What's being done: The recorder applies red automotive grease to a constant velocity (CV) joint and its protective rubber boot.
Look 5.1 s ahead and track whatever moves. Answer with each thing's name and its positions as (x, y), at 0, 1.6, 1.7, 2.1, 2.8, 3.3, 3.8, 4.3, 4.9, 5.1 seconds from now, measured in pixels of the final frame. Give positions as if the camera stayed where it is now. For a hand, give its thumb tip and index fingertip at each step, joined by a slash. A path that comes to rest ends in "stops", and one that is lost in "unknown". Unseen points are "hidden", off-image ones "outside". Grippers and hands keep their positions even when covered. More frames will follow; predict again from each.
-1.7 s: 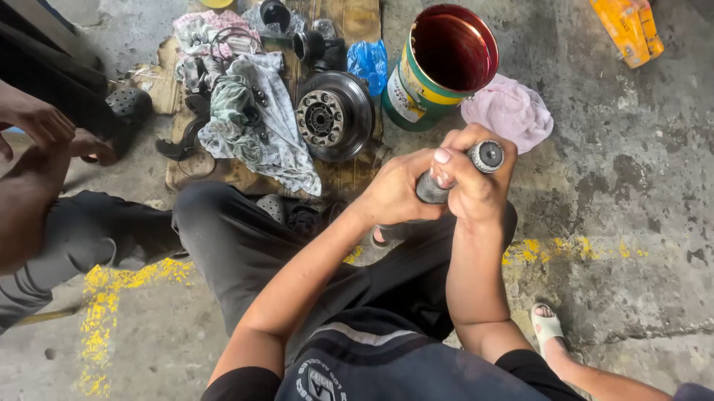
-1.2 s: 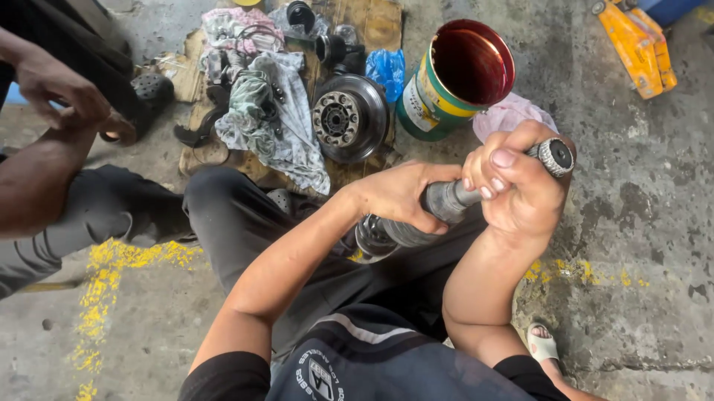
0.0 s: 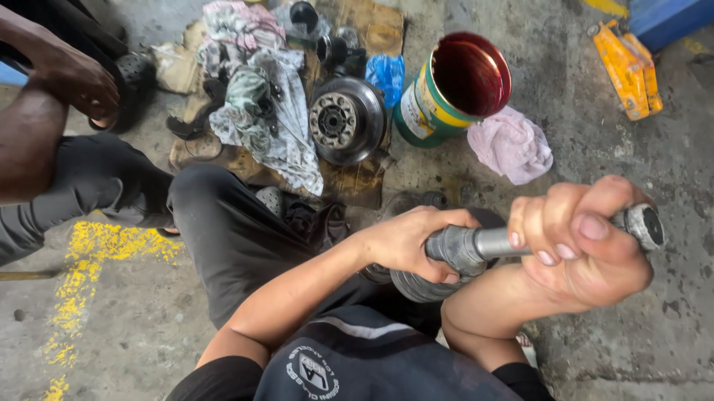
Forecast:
CV axle shaft with ribbed rubber boot: (463, 250) (542, 160) (553, 154) (534, 155) (500, 176) (498, 182) (421, 120) (365, 164) (365, 189) (360, 189)
left hand: (450, 285)/(478, 242) (412, 228)/(428, 173) (426, 227)/(424, 169) (413, 251)/(412, 187) (418, 257)/(419, 201) (393, 223)/(387, 135) (440, 167)/(441, 144) (374, 191)/(376, 179) (368, 204)/(370, 184) (362, 212)/(365, 194)

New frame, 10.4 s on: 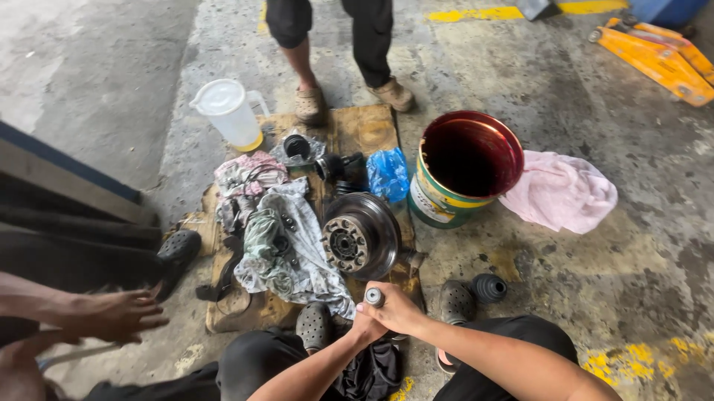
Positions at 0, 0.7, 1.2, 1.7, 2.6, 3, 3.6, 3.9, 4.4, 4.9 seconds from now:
CV axle shaft with ribbed rubber boot: (374, 299) (374, 297) (380, 305) (386, 314) (385, 311) (386, 310) (388, 321) (390, 318) (380, 330) (382, 285)
metal boot clamp rings: hidden hidden hidden (388, 312) (383, 312) (385, 302) (433, 299) (425, 308) (417, 308) (406, 307)
left hand: (393, 314)/(390, 302) (395, 313)/(391, 299) (399, 322)/(396, 306) (404, 327)/(397, 304) (404, 331)/(398, 307) (406, 324)/(401, 301) (403, 330)/(397, 310) (406, 324)/(400, 304) (404, 332)/(403, 319) (415, 308)/(412, 302)
right hand: (359, 306)/(372, 305) (359, 305)/(373, 303) (361, 309)/(369, 306) (366, 317)/(371, 314) (363, 327)/(369, 302) (363, 319)/(367, 291) (424, 306)/(434, 298) (416, 313)/(435, 299) (386, 338)/(379, 292) (369, 268)/(375, 270)

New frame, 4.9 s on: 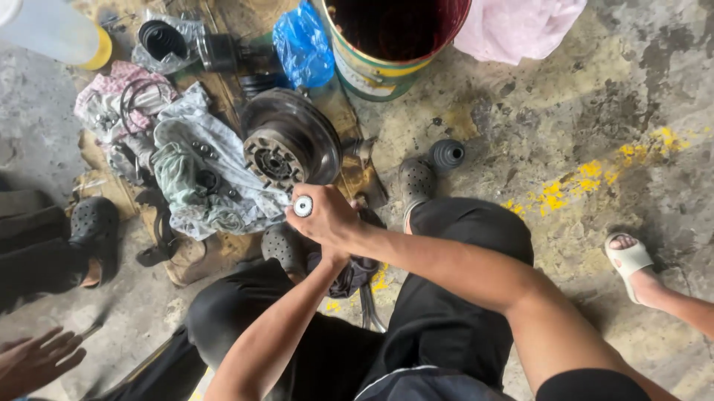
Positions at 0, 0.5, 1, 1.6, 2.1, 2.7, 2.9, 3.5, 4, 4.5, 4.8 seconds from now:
CV axle shaft with ribbed rubber boot: (312, 214) (286, 243) (306, 286) (318, 278) (233, 240) (244, 230) (244, 231) (215, 214) (218, 213) (212, 213) (218, 216)
left hand: (358, 220)/(353, 212) (295, 230)/(302, 231) (300, 290)/(297, 295) (300, 281)/(302, 284) (236, 224)/(242, 224) (247, 211)/(250, 209) (245, 211)/(248, 209) (214, 192)/(217, 190) (214, 192)/(219, 191) (221, 195)/(228, 198) (223, 195)/(236, 202)
right hand: (286, 210)/(296, 207) (416, 0)/outside (381, 45)/(382, 47) (366, 63)/(366, 62) (405, 25)/(390, 14) (415, 68)/(405, 61) (426, 51)/(415, 47) (358, 177)/(328, 157) (321, 215)/(300, 197) (337, 210)/(311, 181) (342, 202)/(318, 173)

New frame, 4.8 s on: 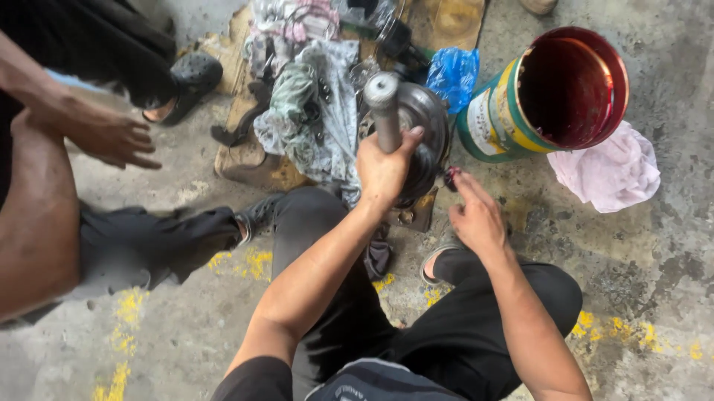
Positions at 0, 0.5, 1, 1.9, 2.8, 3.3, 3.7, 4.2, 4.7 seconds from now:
CV axle shaft with ribbed rubber boot: (393, 145) (387, 157) (406, 155) (381, 151) stops
left hand: (419, 132)/(410, 145) (411, 140)/(404, 147) (428, 141)/(415, 134) (401, 132)/(401, 137) (399, 128)/(395, 136) (397, 132)/(394, 143) (396, 131)/(394, 140) (389, 127)/(387, 134) (386, 130)/(385, 137)
right hand: (455, 205)/(456, 171) (453, 218)/(449, 185) (456, 211)/(453, 180) (442, 222)/(439, 189) (416, 229)/(404, 201) (435, 229)/(428, 183) (424, 220)/(413, 194) (423, 224)/(409, 201) (427, 219)/(417, 193)

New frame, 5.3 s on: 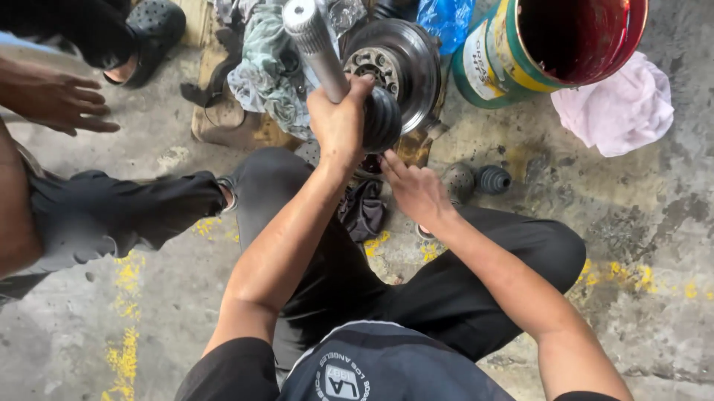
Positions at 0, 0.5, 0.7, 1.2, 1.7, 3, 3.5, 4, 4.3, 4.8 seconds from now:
CV axle shaft with ribbed rubber boot: (351, 104) (362, 103) (365, 102) (369, 104) (370, 104) stops
left hand: (372, 79)/(369, 90) (370, 75)/(372, 87) (375, 77)/(374, 87) (377, 77)/(376, 90) (378, 75)/(377, 88) (382, 95)/(377, 100) (384, 92)/(379, 94) (383, 87)/(380, 93) (387, 82)/(387, 90) (383, 85)/(378, 93)
right hand: (402, 182)/(386, 161) (384, 191)/(386, 157) (382, 184)/(386, 155) (372, 173)/(385, 149) (400, 175)/(406, 145) (527, 51)/(526, 88) (615, 11)/(580, 40) (437, 192)/(441, 163) (405, 199)/(410, 171) (419, 194)/(407, 177)

